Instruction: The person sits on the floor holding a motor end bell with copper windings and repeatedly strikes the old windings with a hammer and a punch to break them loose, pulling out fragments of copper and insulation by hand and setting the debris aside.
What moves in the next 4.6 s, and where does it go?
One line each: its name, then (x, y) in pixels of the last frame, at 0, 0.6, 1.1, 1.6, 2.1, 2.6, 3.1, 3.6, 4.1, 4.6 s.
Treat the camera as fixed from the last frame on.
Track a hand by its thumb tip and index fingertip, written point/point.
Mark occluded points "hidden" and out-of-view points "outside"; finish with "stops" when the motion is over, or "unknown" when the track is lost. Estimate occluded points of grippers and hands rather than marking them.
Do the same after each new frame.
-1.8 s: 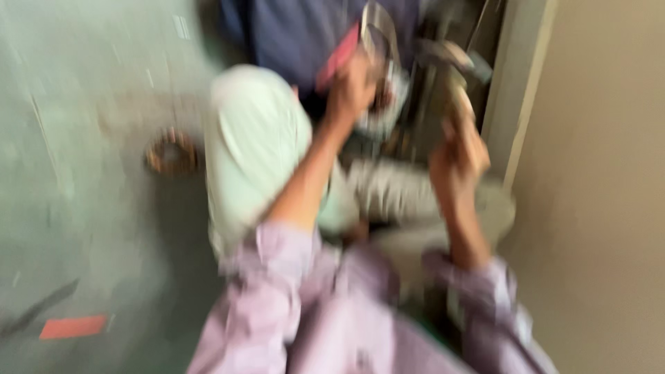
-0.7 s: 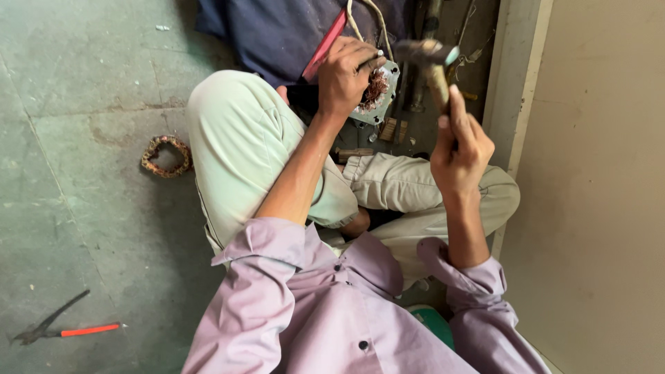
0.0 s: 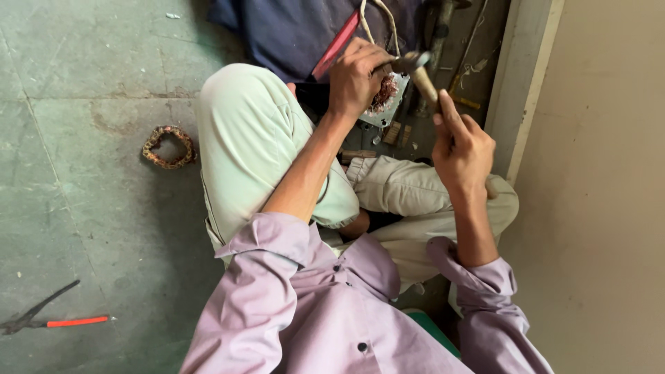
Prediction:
wooden-handled hammer: (426, 87) (454, 76) (580, 91) (496, 94) (456, 82) (444, 80) (485, 101) (531, 95) (438, 85) (544, 116)
slim metal punch: (381, 65) (379, 52) (373, 56) (372, 58) (380, 67) (380, 68) (381, 67) (378, 69) stops
left hand: (390, 64)/(392, 54) (392, 64)/(389, 54) (387, 58)/(382, 48) (392, 60)/(381, 53) (393, 66)/(387, 58) (384, 69)/(386, 58) (391, 69)/(387, 56) (383, 68)/(385, 55) (386, 70)/(384, 57) (385, 71)/(380, 63)
right hand: (448, 120)/(450, 90) (463, 112)/(468, 86) (541, 120)/(561, 92) (495, 126)/(505, 99) (455, 114)/(463, 86) (470, 124)/(473, 96) (471, 122)/(484, 90) (483, 117)/(496, 92) (461, 109)/(475, 78) (520, 144)/(539, 120)

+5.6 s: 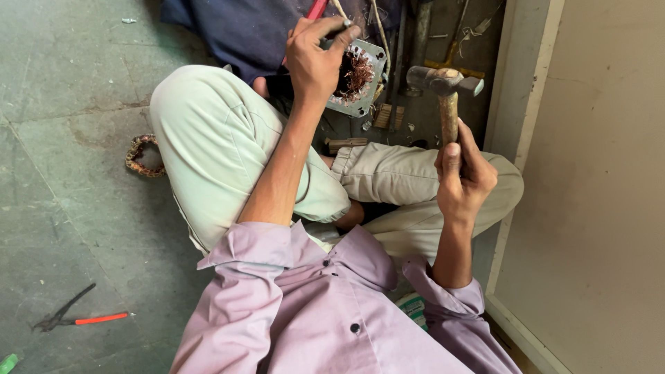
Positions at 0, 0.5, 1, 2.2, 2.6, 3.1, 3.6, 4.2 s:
wooden-handled hammer: (449, 114) (438, 107) (412, 61) (416, 59) (471, 99) (422, 83) (411, 62) (516, 58)
slim metal punch: (335, 33) (343, 40) (355, 38) (353, 41) (358, 39) (349, 43) (353, 46) (363, 51)
left hand: (357, 30)/(343, 22) (363, 37)/(349, 32) (368, 40)/(361, 29) (366, 36)/(364, 20) (381, 41)/(367, 31) (373, 44)/(361, 36) (373, 44)/(362, 38) (375, 54)/(370, 37)
right hand: (450, 142)/(456, 119) (441, 132)/(447, 109) (432, 95)/(434, 61) (443, 96)/(450, 64) (469, 134)/(484, 107) (431, 117)/(438, 90) (420, 99)/(424, 67) (471, 106)/(479, 77)

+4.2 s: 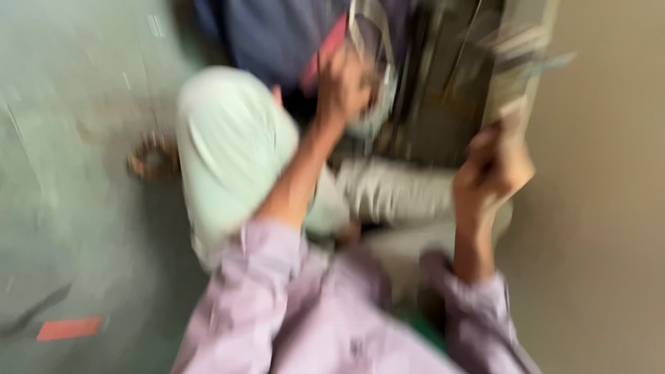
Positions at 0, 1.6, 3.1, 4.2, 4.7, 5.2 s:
wooden-handled hammer: (507, 96) (387, 124) (381, 111) (390, 112) (421, 99) (430, 103)
slim metal punch: (367, 77) (347, 77) hidden (344, 70) (364, 72) (366, 74)
left hand: (378, 81)/(375, 66) (365, 77)/(358, 70) (339, 31)/(329, 18) (355, 69)/(354, 59) (370, 78)/(370, 62) (376, 74)/(375, 57)
right hand: (465, 135)/(475, 109) (387, 155)/(399, 130) (380, 140)/(394, 117) (388, 141)/(399, 119) (419, 132)/(430, 104) (433, 138)/(445, 111)

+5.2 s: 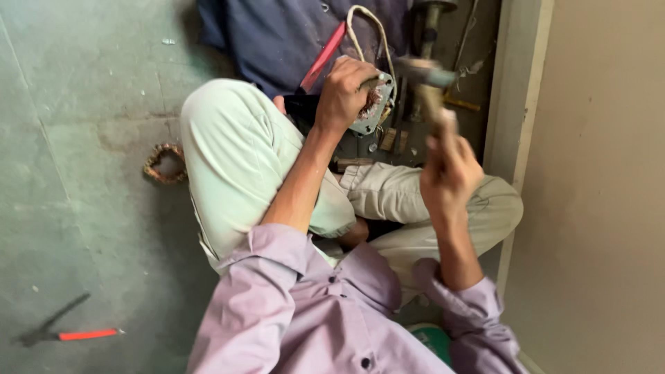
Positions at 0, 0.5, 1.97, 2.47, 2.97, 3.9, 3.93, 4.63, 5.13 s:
wooden-handled hammer: (431, 104) (453, 110) (458, 105) (453, 100) (456, 113) (403, 123) (401, 123) (389, 123) (384, 125)
slim metal punch: (369, 82) (345, 63) (368, 80) (367, 81) (352, 77) (324, 70) (323, 70) (310, 67) (303, 70)
left hand: (379, 81)/(377, 65) (365, 59)/(357, 51) (378, 77)/(374, 66) (377, 50)/(376, 33) unknown
right hand: (437, 138)/(446, 109) (449, 144)/(467, 120) (443, 131)/(453, 102) (440, 131)/(451, 101) (451, 147)/(465, 124) (405, 148)/(404, 136) (404, 148)/(403, 136) (391, 148)/(392, 133) (386, 147)/(390, 132)

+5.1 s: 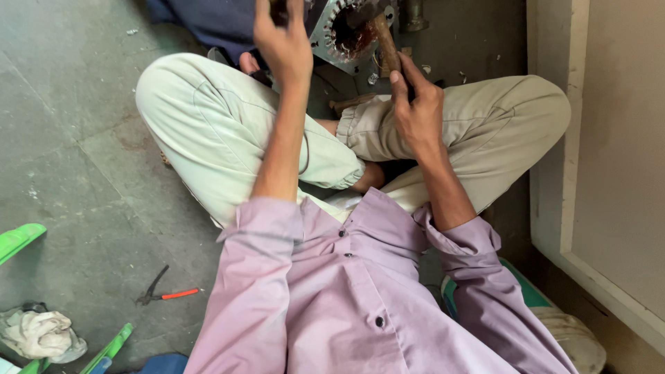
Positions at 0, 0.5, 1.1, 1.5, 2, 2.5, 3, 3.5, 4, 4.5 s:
wooden-handled hammer: (388, 47) (381, 45) (386, 51) (398, 89) (410, 101) (386, 75) (375, 82) (432, 77) (390, 72) (387, 72)
slim metal punch: (279, 10) (312, 54) (321, 50) (326, 43) (333, 45) (331, 44) (329, 44) (306, 48) (297, 23) (306, 23)
left hand: outside (327, 44)/(318, 39) (332, 47)/(328, 38) (333, 43)/(330, 32) (339, 40)/(337, 27) unknown
right hand: (395, 72)/(398, 53) (389, 73)/(392, 51) (393, 91)/(397, 65) (398, 129)/(389, 130) (402, 140)/(400, 136) (399, 143)/(396, 142) (381, 137)/(392, 129) (420, 115)/(402, 117) (391, 110)/(378, 111) (388, 110)/(377, 110)

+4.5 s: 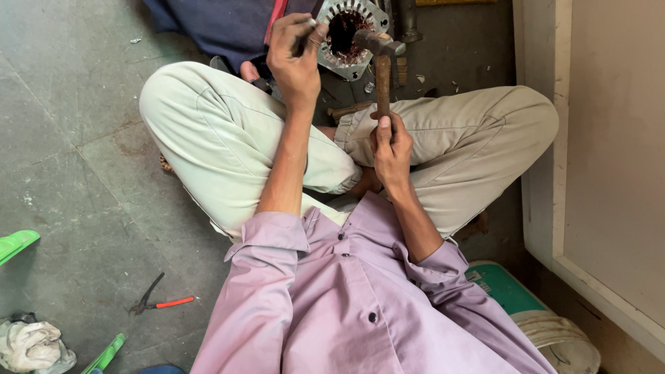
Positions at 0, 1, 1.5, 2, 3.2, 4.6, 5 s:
wooden-handled hammer: (382, 81) (404, 97) (400, 74) (384, 77) (375, 77) (398, 88) (402, 66)
slim metal punch: (304, 34) (321, 40) (317, 41) (313, 35) (319, 33) (315, 39) (322, 37)
left hand: (324, 27)/(315, 26) (327, 30)/(318, 18) (336, 32)/(325, 27) (329, 27)/(320, 21) (323, 28)/(321, 14) (326, 30)/(327, 16) (331, 31)/(326, 21)
right hand: (383, 118)/(373, 118) (394, 128)/(393, 110) (395, 113)/(382, 112) (382, 114)/(371, 112) (376, 112)/(371, 104) (388, 120)/(388, 114) (398, 104)/(386, 114)

